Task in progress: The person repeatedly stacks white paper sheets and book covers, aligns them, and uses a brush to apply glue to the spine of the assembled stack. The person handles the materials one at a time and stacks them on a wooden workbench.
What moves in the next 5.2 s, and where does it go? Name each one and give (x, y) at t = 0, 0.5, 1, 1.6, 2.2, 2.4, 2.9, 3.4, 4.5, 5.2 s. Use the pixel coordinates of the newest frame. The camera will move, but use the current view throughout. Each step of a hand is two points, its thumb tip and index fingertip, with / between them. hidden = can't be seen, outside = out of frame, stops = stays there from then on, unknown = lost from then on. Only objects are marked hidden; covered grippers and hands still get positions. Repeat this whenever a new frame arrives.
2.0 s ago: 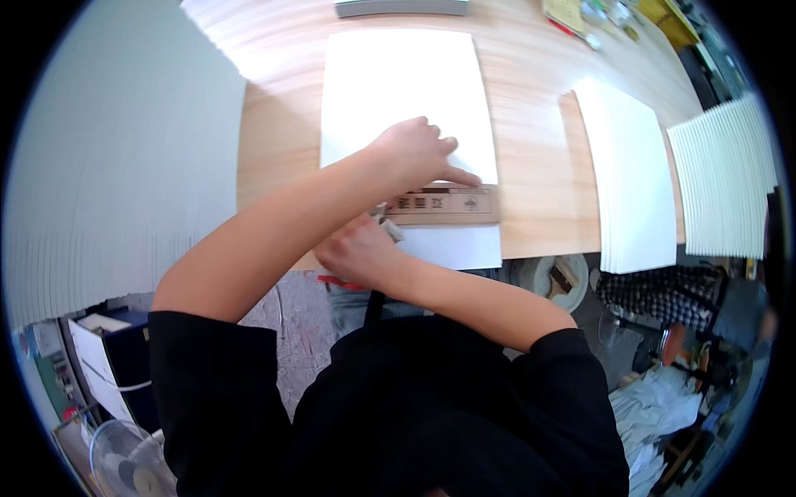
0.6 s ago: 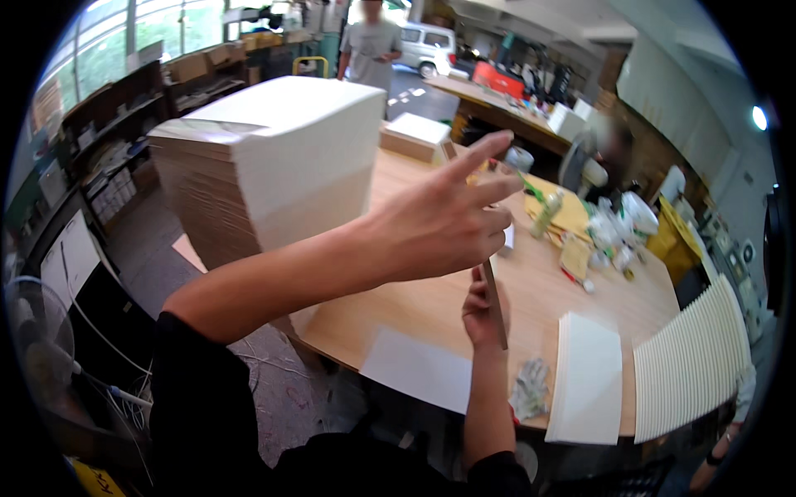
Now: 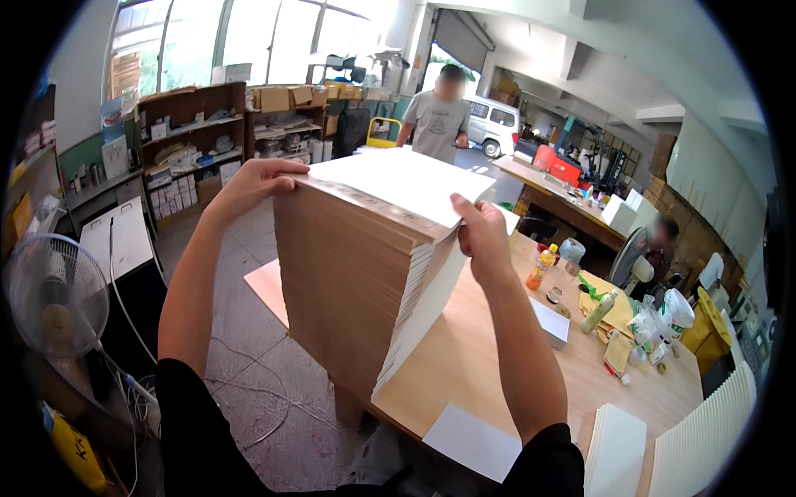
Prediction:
white paper pad with brown spine: (396, 181) (418, 181) stops
white paper pad: (618, 454) (618, 454) (618, 454) (618, 454) (621, 468) (629, 464) (576, 436) (507, 394) (505, 394) (514, 396)
left hand: (297, 187)/(305, 170) (274, 166)/(280, 155) (547, 402)/(568, 384) (579, 496)/(592, 491) (586, 489)/(600, 487) (612, 476)/(615, 469) (556, 410)/(565, 407) (463, 386)/(459, 394) (415, 429)/(426, 409) (411, 428)/(426, 407)
right hand: (455, 194)/(456, 207) (469, 238)/(471, 229) (535, 469)/(541, 465) outside outside outside (569, 492)/(568, 480) (535, 443)/(529, 438) (528, 448)/(527, 445) (523, 449)/(525, 443)

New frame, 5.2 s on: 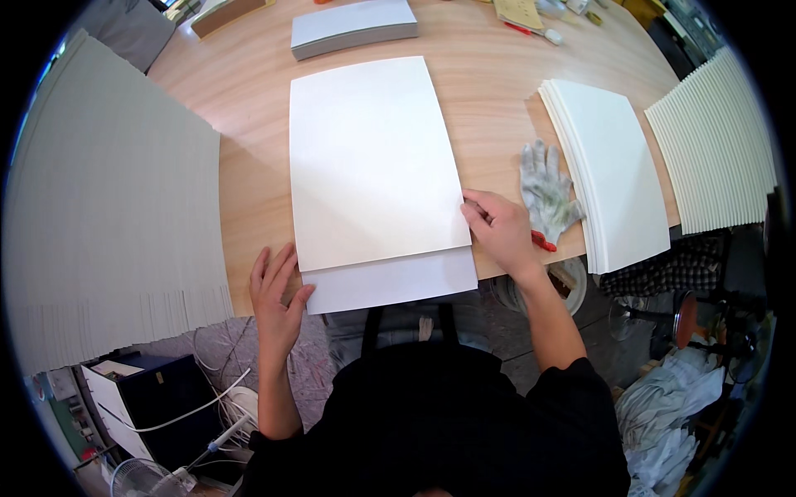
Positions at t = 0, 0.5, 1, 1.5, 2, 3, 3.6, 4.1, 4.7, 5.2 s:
white paper pad: (376, 159) (366, 152) (366, 152) (366, 152) (366, 152) (366, 152) (363, 118) hidden hidden hidden
brown printed spine cover with white back: (391, 280) (405, 272) (391, 260) (387, 239) (391, 234) (389, 231) (372, 188) (29, 170) (30, 260) hidden
grey work glove with red cuff: (547, 194) (547, 194) (547, 194) (547, 194) (539, 202) stops
left hand: (308, 291)/(297, 256) (395, 302)/(392, 237) (342, 281)/(335, 239) (347, 238)/(321, 238) (398, 202)/(443, 203) (389, 209)/(442, 205) (338, 190)/(339, 185) unknown
right hand: (466, 208)/(464, 194) (489, 207)/(480, 200) (451, 267)/(449, 229) (440, 219)/(456, 216) (529, 187)/(528, 174) (523, 232)/(519, 223) (500, 148)/(497, 155) outside unknown

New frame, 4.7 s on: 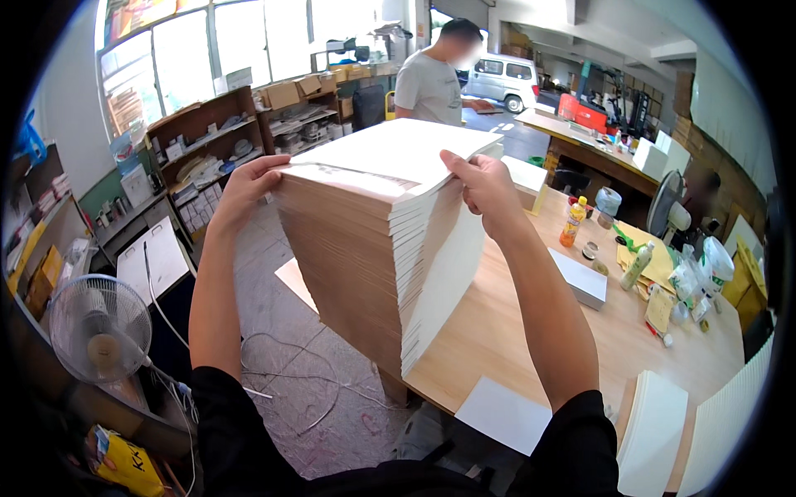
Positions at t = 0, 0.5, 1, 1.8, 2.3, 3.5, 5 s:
white paper pad: (392, 155) (406, 144) (406, 144) hidden hidden hidden hidden
white paper pad: (654, 435) (654, 435) (654, 435) (654, 435) (662, 416) (537, 362) (535, 365)
brown printed spine cover with white back: (348, 183) (305, 171) hidden hidden hidden hidden hidden
left hand: (282, 170)/(287, 160) (215, 140)/(218, 123) (630, 430)/(640, 427) (623, 469)/(633, 469) (647, 410)/(650, 406) (490, 361)/(483, 366) unknown
right hand: (443, 151)/(451, 172) (558, 377)/(552, 374) (563, 478)/(565, 473) (576, 486)/(585, 491) (614, 494)/(605, 483) (569, 414)/(571, 408) (561, 420)/(564, 414)

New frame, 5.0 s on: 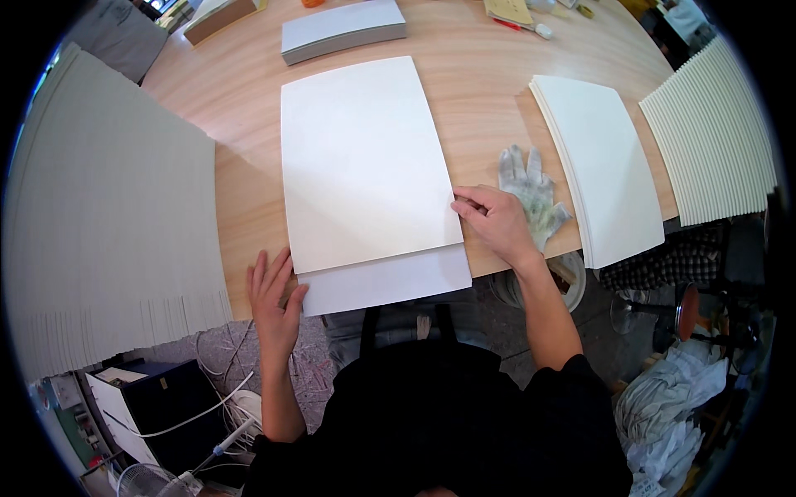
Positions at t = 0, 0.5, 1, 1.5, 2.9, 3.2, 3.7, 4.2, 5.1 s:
brown printed spine cover with white back: (384, 278) (384, 278) (395, 272) (382, 246) (388, 241) (394, 236) (375, 238) (386, 228) hidden
grey work glove with red cuff: (532, 196) (532, 196) (532, 196) (532, 196) (411, 241) (371, 265) (414, 246) (517, 206) hidden
right hand: (456, 205)/(456, 193) (458, 206)/(458, 193) (508, 214)/(514, 194) (443, 239)/(450, 223) (404, 273)/(394, 257) (357, 282)/(348, 268) (408, 271)/(406, 263) (515, 185)/(513, 176) unknown

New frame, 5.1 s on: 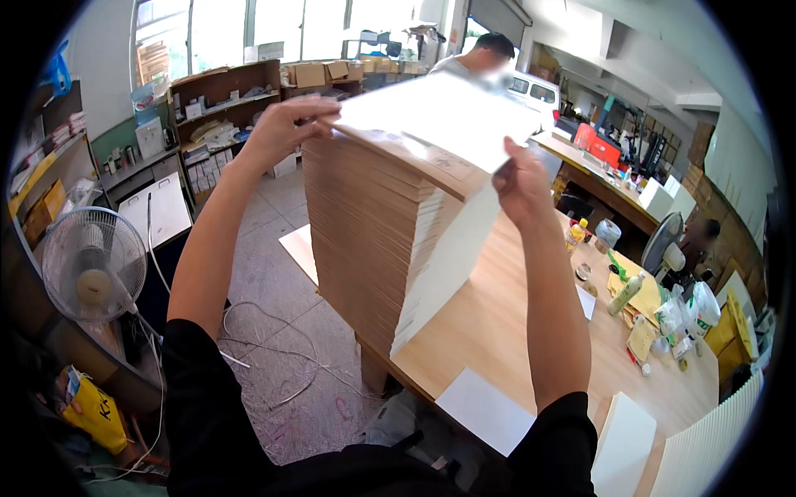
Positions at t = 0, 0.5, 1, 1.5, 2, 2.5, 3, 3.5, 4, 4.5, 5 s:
white paper pad: (435, 127) (418, 138) (409, 125) stops
white paper pad: (626, 447) (626, 447) (626, 447) (626, 447) (624, 464) (635, 439) (558, 369) (519, 369) stops
brown printed spine cover with white back: (404, 158) (373, 150) hidden hidden hidden hidden hidden hidden hidden hidden hidden
left hand: (330, 134)/(341, 109) (314, 129)/(322, 124) (546, 383)/(577, 356) (569, 491)/(586, 491) (586, 487)/(596, 483) (612, 434)/(616, 429) (521, 329)/(523, 342) (474, 360)/(466, 363) (443, 373)/(448, 363) (431, 390)/(446, 373) (432, 389)/(446, 372)
right hand: (509, 144)/(504, 149) (497, 149)/(488, 163) (506, 443)/(502, 441) (533, 487)/(534, 485) (556, 494)/(583, 495) outside (569, 434)/(566, 421) (537, 424)/(544, 419) (540, 424)/(539, 422) (537, 427)/(538, 423) (533, 426)/(538, 421)

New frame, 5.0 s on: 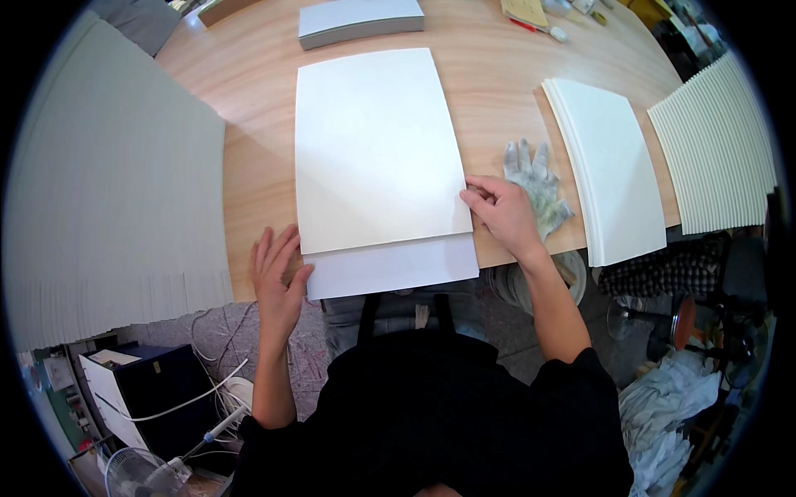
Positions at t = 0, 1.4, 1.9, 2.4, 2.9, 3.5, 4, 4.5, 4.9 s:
white paper pad: (378, 147) (375, 133) (375, 133) (375, 133) (375, 133) (389, 93) hidden hidden (52, 128)
brown printed spine cover with white back: (391, 266) (389, 226) (391, 221) (401, 224) (391, 216) (394, 130) hidden hidden (31, 235)
grey work glove with red cuff: (536, 189) (536, 189) (524, 202) (370, 248) (540, 204) (539, 175) hidden hidden hidden
left hand: (309, 268)/(299, 238) (350, 225)/(330, 219) (387, 204)/(444, 200) (399, 199)/(445, 199) (367, 208)/(435, 192) (334, 118)/(337, 121) unknown
right hand: (465, 195)/(466, 181) (440, 204)/(460, 206) (520, 193)/(520, 186) (346, 269)/(338, 255) (528, 221)/(525, 215) (472, 122)/(458, 137) unknown

